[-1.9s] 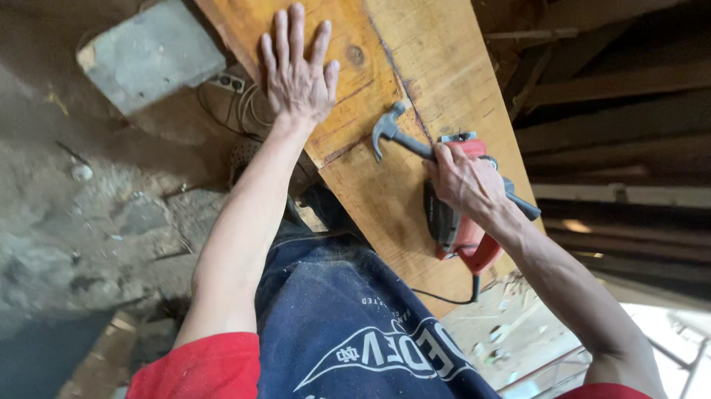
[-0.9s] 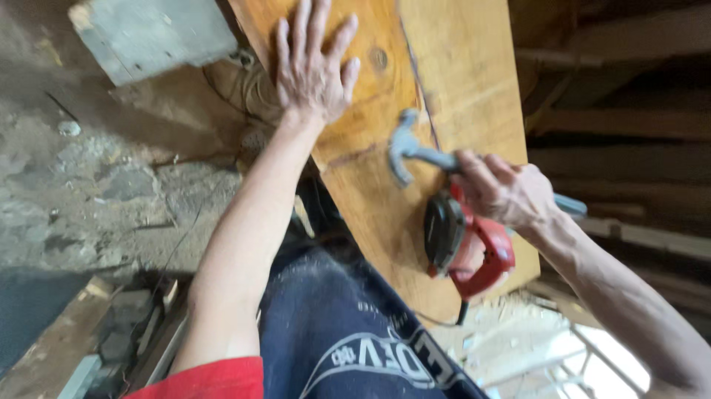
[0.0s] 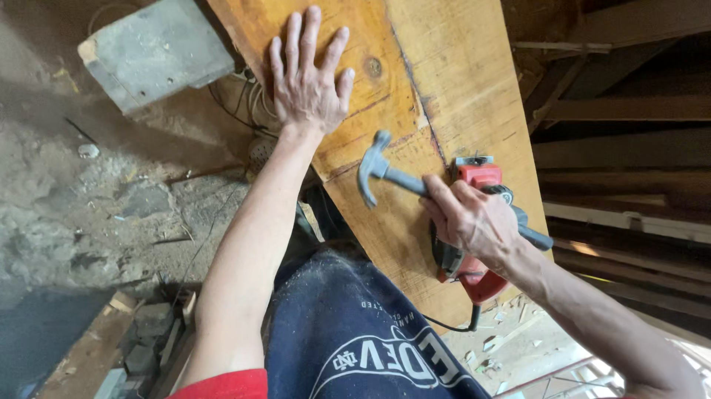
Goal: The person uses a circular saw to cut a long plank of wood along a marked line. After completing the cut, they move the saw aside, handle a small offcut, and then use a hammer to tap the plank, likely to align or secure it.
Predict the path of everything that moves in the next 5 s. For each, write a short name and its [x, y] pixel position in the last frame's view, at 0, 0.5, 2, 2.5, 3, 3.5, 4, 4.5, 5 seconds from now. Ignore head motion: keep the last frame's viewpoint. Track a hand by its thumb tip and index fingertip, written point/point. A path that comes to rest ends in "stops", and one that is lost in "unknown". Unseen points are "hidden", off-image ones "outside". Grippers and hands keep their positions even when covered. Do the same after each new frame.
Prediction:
claw hammer with dark handle: [444, 196] [473, 129] [326, 133] stops
left hand: [350, 71]/[342, 28] [350, 68]/[340, 25] [225, 298]/[221, 291] [146, 299]/[155, 294] outside outside outside outside outside
right hand: [439, 185]/[438, 164] [471, 151]/[480, 149] [252, 155]/[245, 141] [168, 172]/[178, 157] [52, 102]/[75, 93] outside outside unknown

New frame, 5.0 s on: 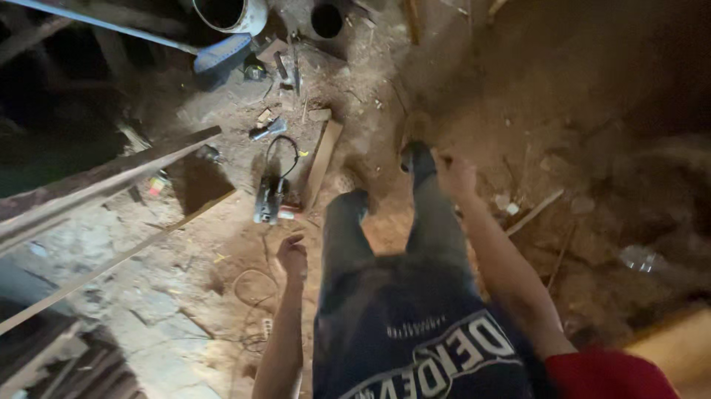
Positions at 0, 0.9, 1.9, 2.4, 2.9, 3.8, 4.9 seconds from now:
small bent metal rod: hidden hidden [276, 337] outside outside outside outside
left hand: [301, 240]/[304, 229] [346, 165]/[350, 164] [285, 337]/[282, 335] outside outside outside outside
right hand: [440, 156]/[443, 160] [356, 98]/[358, 93] [260, 288]/[257, 281] [230, 356]/[228, 351] outside outside outside

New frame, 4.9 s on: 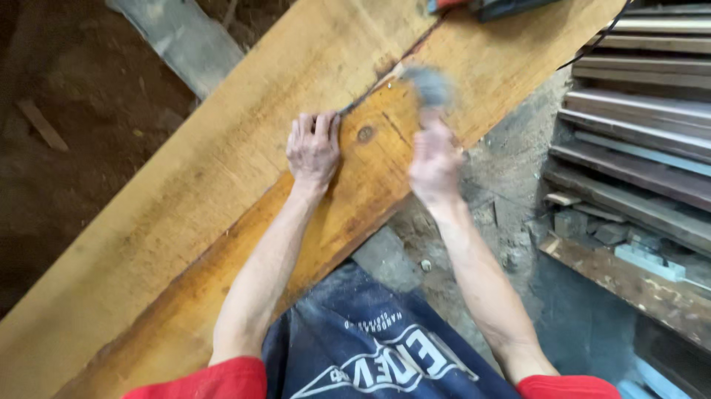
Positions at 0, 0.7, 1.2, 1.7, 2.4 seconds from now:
claw hammer with dark handle: [432, 124] [426, 168] [418, 199] [402, 203] [372, 183]
small bent metal rod: [341, 113] [359, 124] [339, 167] [336, 155] [307, 134]
left hand: [337, 123]/[331, 122] [356, 137]/[357, 136] [320, 155]/[309, 151] [319, 160]/[317, 156] [294, 151]/[291, 148]
right hand: [435, 138]/[446, 114] [419, 161]/[435, 136] [407, 195]/[423, 165] [391, 204]/[409, 173] [359, 185]/[371, 150]

